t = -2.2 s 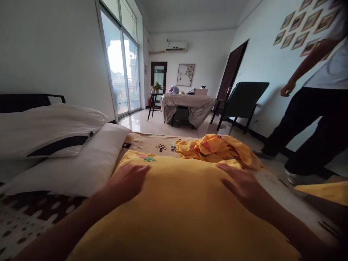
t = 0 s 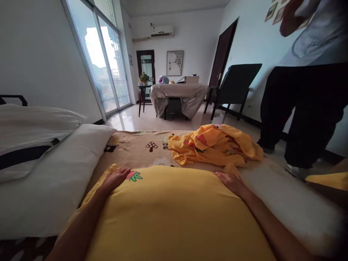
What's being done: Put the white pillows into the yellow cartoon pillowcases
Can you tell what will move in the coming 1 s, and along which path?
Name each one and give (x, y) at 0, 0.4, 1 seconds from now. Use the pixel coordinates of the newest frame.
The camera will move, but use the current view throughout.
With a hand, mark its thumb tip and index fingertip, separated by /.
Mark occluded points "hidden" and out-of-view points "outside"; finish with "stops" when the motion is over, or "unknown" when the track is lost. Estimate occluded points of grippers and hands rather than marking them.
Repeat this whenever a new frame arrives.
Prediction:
pillow in yellow cartoon pillowcase: (171, 221) (179, 222) outside
left hand: (129, 171)/(131, 172) (115, 170)/(119, 166) (97, 222)/(104, 199)
right hand: (219, 177)/(213, 176) (241, 170)/(242, 164) (244, 223)/(237, 198)

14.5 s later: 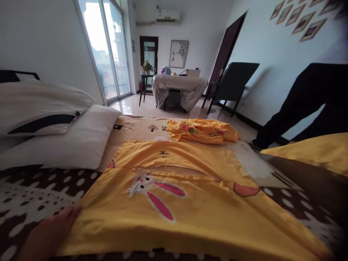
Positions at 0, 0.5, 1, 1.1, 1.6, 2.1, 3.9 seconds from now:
yellow rabbit pillowcase: hidden (176, 198) (173, 197) (173, 197) (174, 184) (175, 181) (170, 181)

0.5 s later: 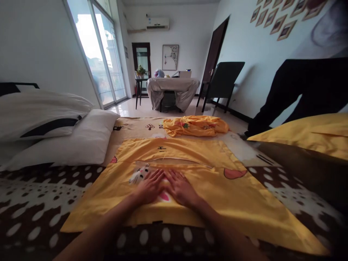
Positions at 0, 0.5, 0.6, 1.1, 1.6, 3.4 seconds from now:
yellow rabbit pillowcase: (174, 181) (172, 181) (172, 181) (173, 174) (174, 171) (169, 170)
left hand: (161, 184)/(164, 172) (108, 177)/(117, 166) (129, 162)/(134, 153) (134, 145)/(133, 141) (129, 138)/(128, 140) (159, 160)/(164, 157)
right hand: (169, 185)/(167, 172) (233, 177)/(230, 169) (206, 163)/(204, 155) (201, 148)/(200, 145) (220, 140)/(221, 142) (207, 149)/(207, 145)

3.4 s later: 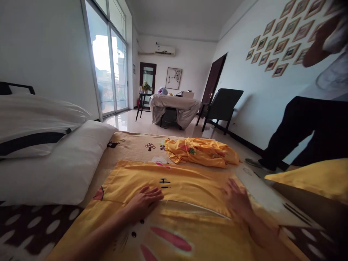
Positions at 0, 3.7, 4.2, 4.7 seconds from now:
yellow rabbit pillowcase: (171, 217) (177, 238) (181, 244) (179, 234)
left hand: (159, 203)/(166, 197) (103, 238)/(111, 215) outside/(173, 259) unknown
right hand: (220, 189)/(217, 181) (250, 256)/(239, 232) outside/(185, 257) unknown

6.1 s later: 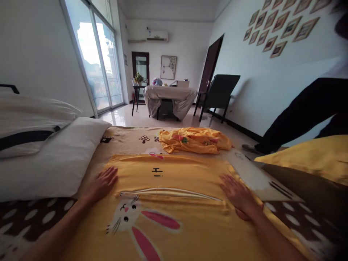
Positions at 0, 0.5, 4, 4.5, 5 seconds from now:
yellow rabbit pillowcase: (169, 210) (176, 209) (134, 223) stops
white pillow with navy side band: (54, 161) (54, 161) (194, 167) (216, 169) (239, 181)
left hand: (116, 177)/(118, 169) (170, 182)/(171, 170) unknown
right hand: (221, 184)/(219, 176) (163, 208)/(162, 204) (215, 185)/(209, 179) (140, 176)/(149, 153) (163, 196)/(154, 183)

